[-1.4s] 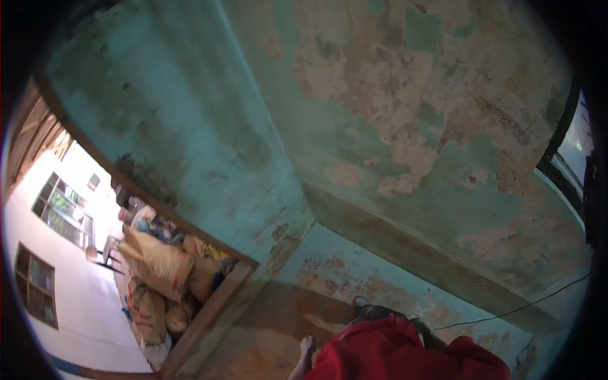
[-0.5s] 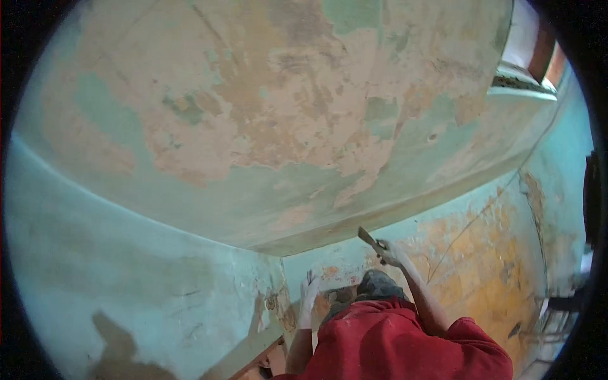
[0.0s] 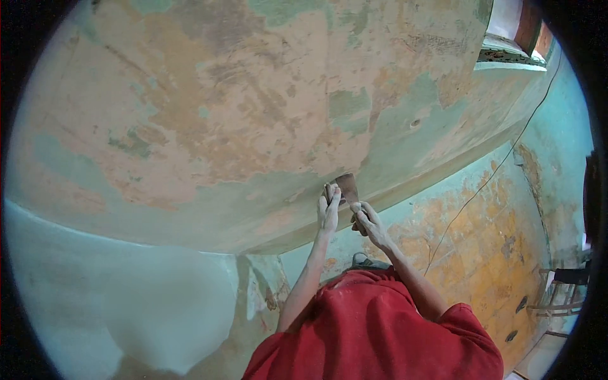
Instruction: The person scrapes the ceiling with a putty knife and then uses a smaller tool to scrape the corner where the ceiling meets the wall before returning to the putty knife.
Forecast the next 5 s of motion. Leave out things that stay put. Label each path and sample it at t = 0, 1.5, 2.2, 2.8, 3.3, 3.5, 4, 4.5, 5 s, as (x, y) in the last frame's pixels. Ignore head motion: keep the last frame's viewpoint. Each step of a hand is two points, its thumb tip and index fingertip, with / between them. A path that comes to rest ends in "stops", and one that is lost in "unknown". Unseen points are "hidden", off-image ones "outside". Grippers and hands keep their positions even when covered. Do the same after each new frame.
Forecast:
putty knife with rusty blade: (351, 196) (359, 181) (359, 180) (359, 182) (361, 184) (361, 189) stops
small cylindrical metal tool: (328, 190) (343, 178) (344, 177) (342, 182) (344, 185) (346, 188) (343, 186) stops
left hand: (339, 188)/(341, 191) (354, 175)/(354, 188) (352, 172)/(351, 189) (353, 175)/(351, 191) (353, 179)/(352, 193) (354, 182)/(353, 196) (351, 180)/(351, 194) (353, 183)/(351, 200) (351, 181)/(347, 190)
right hand: (360, 210)/(353, 207) (364, 196)/(363, 187) (364, 194)/(361, 188) (364, 196)/(363, 187) (365, 198)/(365, 191) (364, 201)/(361, 198) (363, 198)/(359, 202) (364, 203)/(361, 207) (363, 202)/(359, 205)

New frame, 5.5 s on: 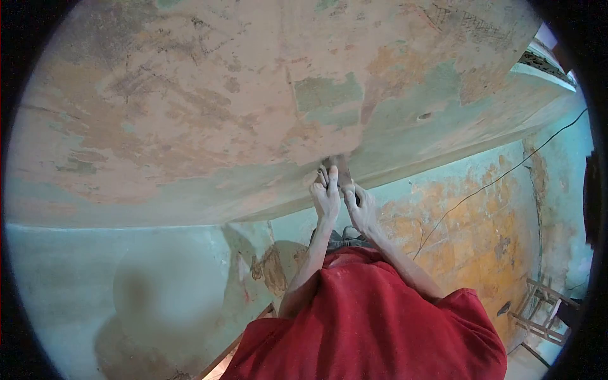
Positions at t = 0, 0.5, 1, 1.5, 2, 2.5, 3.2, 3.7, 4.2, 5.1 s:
left hand: (332, 167)/(334, 179) (330, 169)/(331, 185) (329, 171)/(329, 190) (331, 170)/(331, 187) (328, 169)/(328, 180) (332, 168)/(326, 174) (335, 171)/(329, 182) (335, 168)/(334, 174) (335, 166)/(331, 177) (341, 165)/(351, 173)
right hand: (349, 190)/(346, 185) (345, 192)/(342, 199) (344, 192)/(341, 202) (347, 192)/(345, 205) (347, 191)/(346, 201) (347, 193)/(344, 195) (350, 195)/(348, 198) (351, 194)/(349, 197) (350, 191)/(348, 198) (354, 193)/(354, 190)

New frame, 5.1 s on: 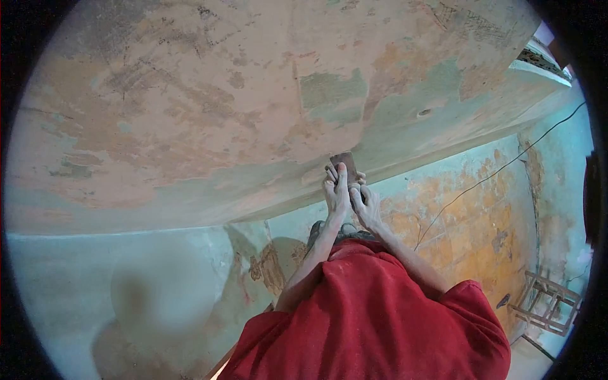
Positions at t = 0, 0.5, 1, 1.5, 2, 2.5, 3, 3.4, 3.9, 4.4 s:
left hand: (341, 162)/(351, 170) (339, 164)/(347, 173) (341, 163)/(347, 177) (339, 160)/(344, 174) (339, 158)/(343, 170) (340, 160)/(348, 174) (340, 161)/(342, 164) (341, 160)/(337, 160) (340, 158)/(347, 170) (346, 156)/(356, 170)

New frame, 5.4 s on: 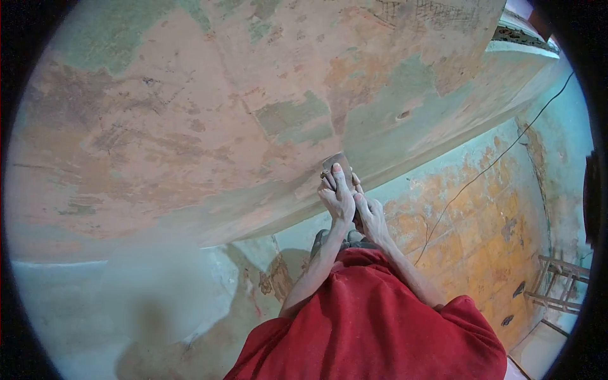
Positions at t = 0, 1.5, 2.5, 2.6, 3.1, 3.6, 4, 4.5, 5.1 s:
putty knife with rusty blade: (347, 177) (314, 194) (311, 196) stops
small cylindrical metal tool: (326, 179) (289, 202) (286, 201) (287, 201) (281, 199) (284, 200) (286, 199) (287, 198) (282, 199)
left hand: (335, 165)/(348, 177) (292, 190)/(311, 189) (293, 187)/(310, 198) (294, 187)/(311, 198) (288, 185)/(306, 198) (289, 185)/(301, 200) (293, 186)/(307, 201) (293, 186)/(305, 201) (287, 184)/(296, 205)
right hand: (360, 194)/(354, 213) (322, 216)/(321, 209) (317, 217)/(319, 207) (317, 217)/(318, 208) (314, 215)/(312, 204) (316, 216)/(317, 197) (317, 219)/(317, 207) (317, 218)/(318, 200) (318, 218)/(318, 198)

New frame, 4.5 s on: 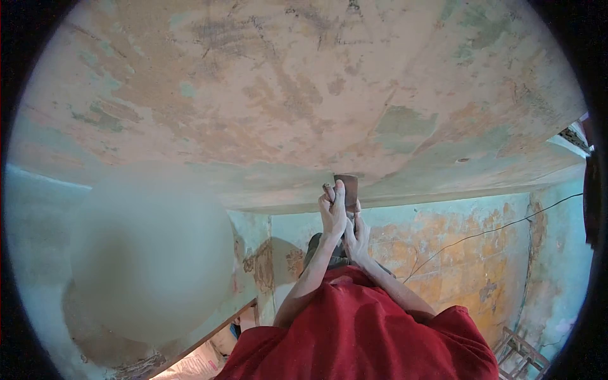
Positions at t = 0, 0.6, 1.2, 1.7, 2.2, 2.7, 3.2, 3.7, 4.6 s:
putty knife with rusty blade: (350, 198) (349, 196) (349, 196) (347, 193) (403, 303) (390, 277) (368, 204) (364, 190) (315, 199)
small cylindrical metal tool: (329, 191) (328, 191) (327, 189) (322, 185) (325, 196) (327, 206) (329, 216) (363, 208) (315, 209)
left hand: (340, 181)/(344, 200) (340, 178)/(338, 201) (336, 175)/(344, 199) (332, 176)/(345, 198) (284, 279)/(283, 276) (299, 274)/(300, 278) (334, 211)/(324, 199) (371, 198)/(336, 177) (325, 208)/(292, 177)
right hand: (346, 221)/(352, 203) (347, 220)/(351, 201) (347, 218)/(348, 204) (347, 217)/(348, 203) (397, 306)/(398, 314) (390, 288)/(391, 285) (393, 229)/(386, 207) (388, 218)/(381, 190) (338, 236)/(336, 204)

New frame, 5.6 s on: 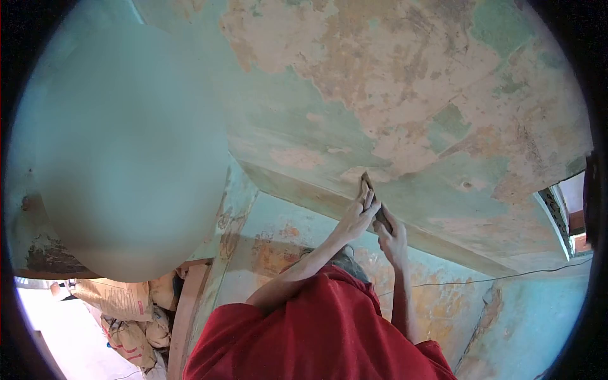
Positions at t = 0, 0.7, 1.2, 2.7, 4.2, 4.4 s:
putty knife with rusty blade: (374, 198) (409, 186) (411, 182) (408, 182) (418, 200) (418, 198)
small cylindrical metal tool: (369, 199) (408, 192) (414, 190) (408, 188) (416, 205) (416, 203)
left hand: (381, 200)/(369, 186) (414, 195)/(397, 169) (422, 189)/(397, 164) (416, 185)/(395, 168) (425, 204)/(410, 190) (424, 199)/(411, 188)
right hand: (379, 222)/(383, 204) (411, 211)/(415, 197) (421, 208)/(420, 194) (420, 207)/(415, 189) (428, 215)/(424, 201) (429, 214)/(426, 201)

